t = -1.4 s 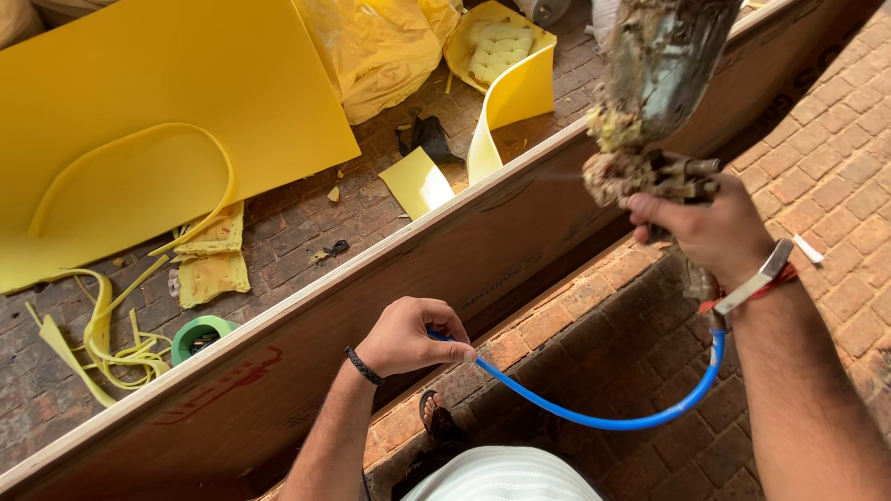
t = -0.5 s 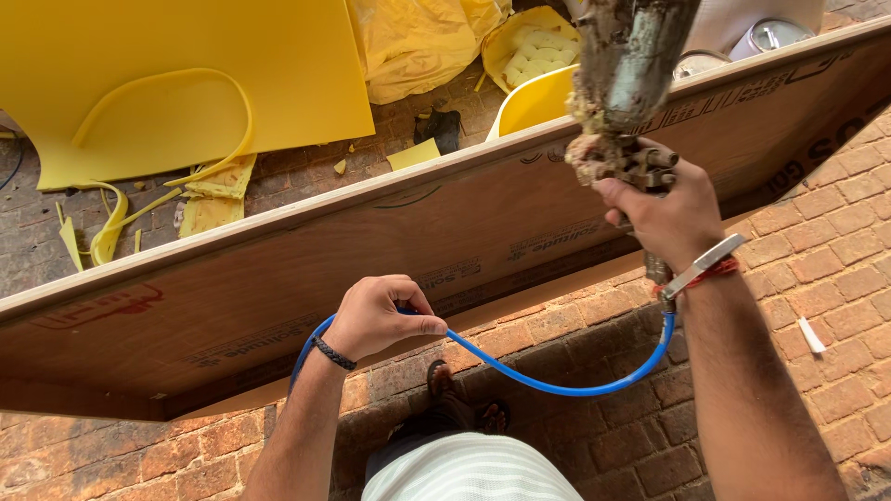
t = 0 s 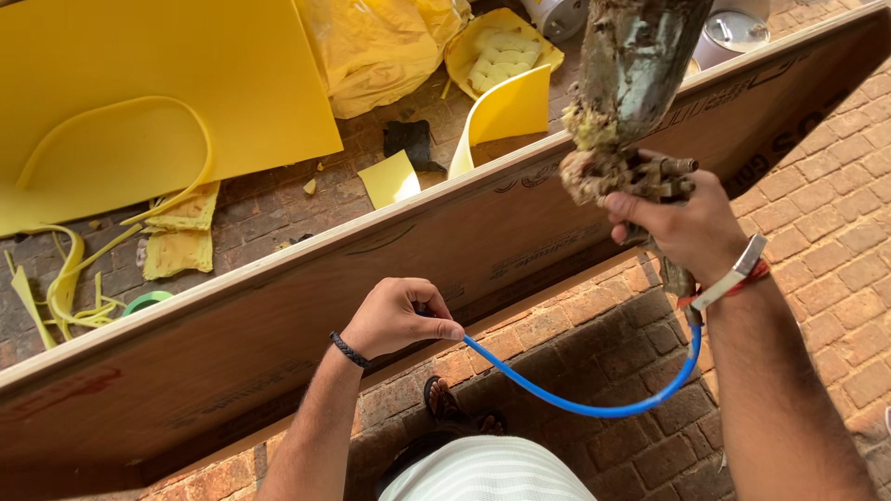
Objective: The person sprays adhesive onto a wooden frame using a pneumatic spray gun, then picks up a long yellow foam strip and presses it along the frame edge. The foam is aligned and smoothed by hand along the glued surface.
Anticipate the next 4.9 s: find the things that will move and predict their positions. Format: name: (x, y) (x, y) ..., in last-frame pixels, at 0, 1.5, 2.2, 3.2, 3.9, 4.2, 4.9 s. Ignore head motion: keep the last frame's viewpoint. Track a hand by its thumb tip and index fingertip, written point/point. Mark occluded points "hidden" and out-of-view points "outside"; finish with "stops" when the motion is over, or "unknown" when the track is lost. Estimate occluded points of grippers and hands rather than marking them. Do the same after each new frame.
metal pneumatic spray gun: (626, 128) (790, 61) (783, 59) (871, 40) outside outside outside
blue air hose: (564, 404) (718, 327) (718, 314) (775, 299) (829, 250) (846, 252) (877, 232)
left hand: (460, 336)/(440, 325) (598, 291)/(570, 268) (612, 260)/(584, 235) (663, 228)/(637, 205) (721, 205)/(689, 183) (736, 203)/(700, 182) (772, 191)/(737, 171)
right hand: (604, 195)/(601, 178) (769, 115)/(767, 90) (766, 125)/(764, 104) (844, 102)/(833, 97) (887, 70)/outside outside/(884, 61) outside

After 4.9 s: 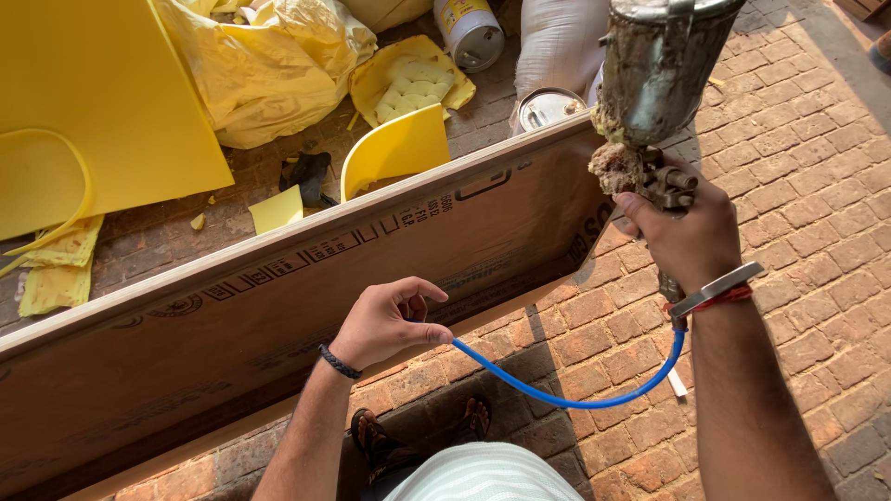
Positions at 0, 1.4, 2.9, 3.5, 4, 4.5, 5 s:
metal pneumatic spray gun: (643, 136) (770, 117) outside outside outside outside outside
blue air hose: (554, 399) (582, 381) outside outside outside outside outside
left hand: (448, 342)/(441, 304) (480, 337)/(469, 304) outside outside outside outside outside
right hand: (626, 202)/(632, 179) (711, 177)/(719, 167) outside outside outside outside outside

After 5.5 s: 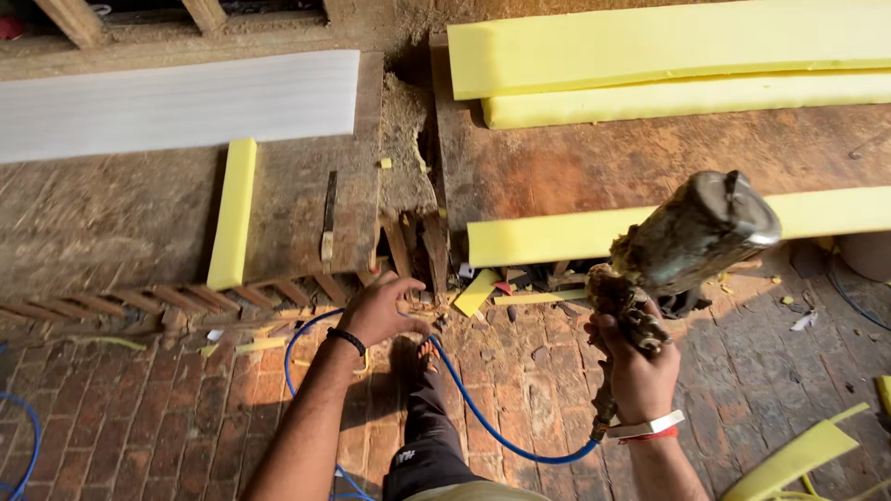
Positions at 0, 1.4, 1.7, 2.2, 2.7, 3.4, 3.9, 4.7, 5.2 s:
metal pneumatic spray gun: (654, 271) (432, 151) (427, 153) (427, 153) (427, 153) hidden hidden hidden hidden
blue air hose: (494, 434) (427, 286) (373, 342) (373, 342) (373, 342) (373, 342) (373, 342) hidden hidden
long thick yellow foam strip: (613, 231) (613, 231) (613, 231) (665, 248) (808, 368) outside outside hidden hidden
left hand: (429, 332)/(419, 291) (442, 208)/(437, 197) (475, 272)/(481, 257) (517, 304)/(512, 304) (694, 498)/(697, 490) outside outside outside unknown
right hand: (609, 318)/(620, 292) (496, 268)/(506, 266) (543, 307)/(550, 306) (561, 406)/(560, 398) outside/(653, 495) outside outside unknown

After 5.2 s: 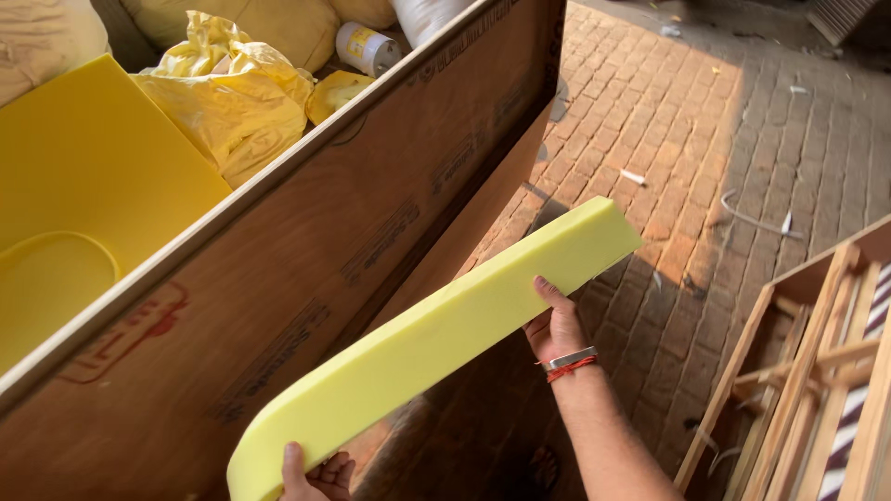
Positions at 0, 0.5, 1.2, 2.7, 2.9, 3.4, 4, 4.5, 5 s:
long thick yellow foam strip: (411, 351) (498, 141) outside outside outside outside outside outside outside
left hand: (291, 442)/(312, 433) (392, 254)/(392, 240) (525, 61)/(515, 63) (520, 32)/(508, 47) (518, 30)/(508, 45) (518, 27)/(510, 43) outside outside outside
right hand: (538, 280)/(538, 270) (598, 109)/(589, 116) outside outside/(545, 0) outside/(542, 2) outside outside outside outside

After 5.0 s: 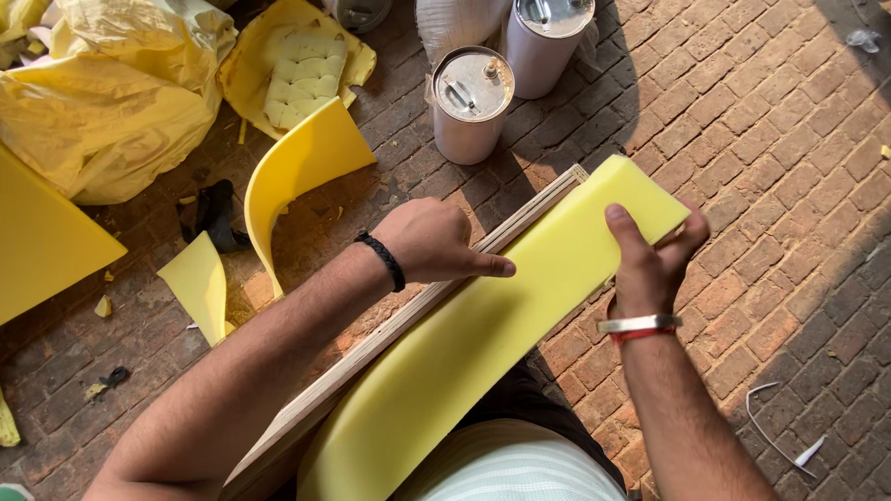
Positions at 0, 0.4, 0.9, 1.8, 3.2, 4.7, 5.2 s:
long thick yellow foam strip: (466, 334) (466, 341) (467, 347) (464, 338) (448, 319) (305, 431) (289, 437)
left hand: (507, 273)/(435, 270) (560, 259)/(519, 225) (570, 254)/(532, 226) (562, 229)/(532, 219) (461, 252)/(419, 211) outside/(240, 491) outside/(218, 482)
right hand: (613, 204)/(680, 198) (594, 229)/(622, 220) (598, 232)/(621, 228) (596, 205)/(676, 171) (551, 319)/(579, 279) (377, 384)/(338, 379) (331, 429)/(291, 416)

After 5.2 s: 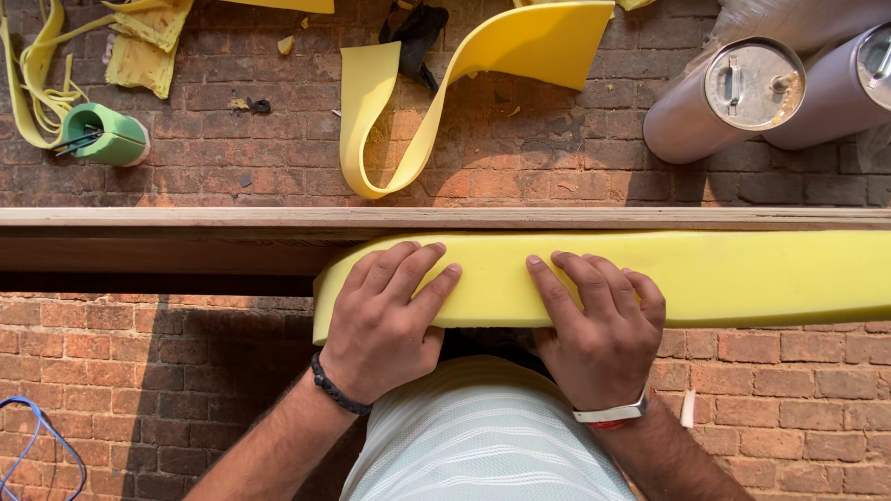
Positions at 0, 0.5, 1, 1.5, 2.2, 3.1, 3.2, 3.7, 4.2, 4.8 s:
long thick yellow foam strip: (522, 278) (520, 293) (563, 304) (567, 304) (581, 296) (428, 256) (381, 267) (259, 282) (270, 290) (252, 294)
left hand: (423, 313)/(452, 266) (472, 222)/(443, 229) (579, 227)/(569, 225) (570, 242)/(539, 237) (588, 242)/(591, 235) (319, 311)/(280, 299) (269, 320)/(234, 317) (151, 323)/(133, 310) (163, 316)/(165, 299) (171, 329)/(174, 299)
right hand: (544, 299)/(536, 263) (550, 283)/(543, 265) (615, 296)/(629, 281) (610, 288)/(620, 271) (641, 280)/(669, 255) (414, 304)/(375, 262) (396, 300)/(366, 260) (367, 284)/(343, 274) (348, 304)/(342, 284) (316, 301)/(300, 282)

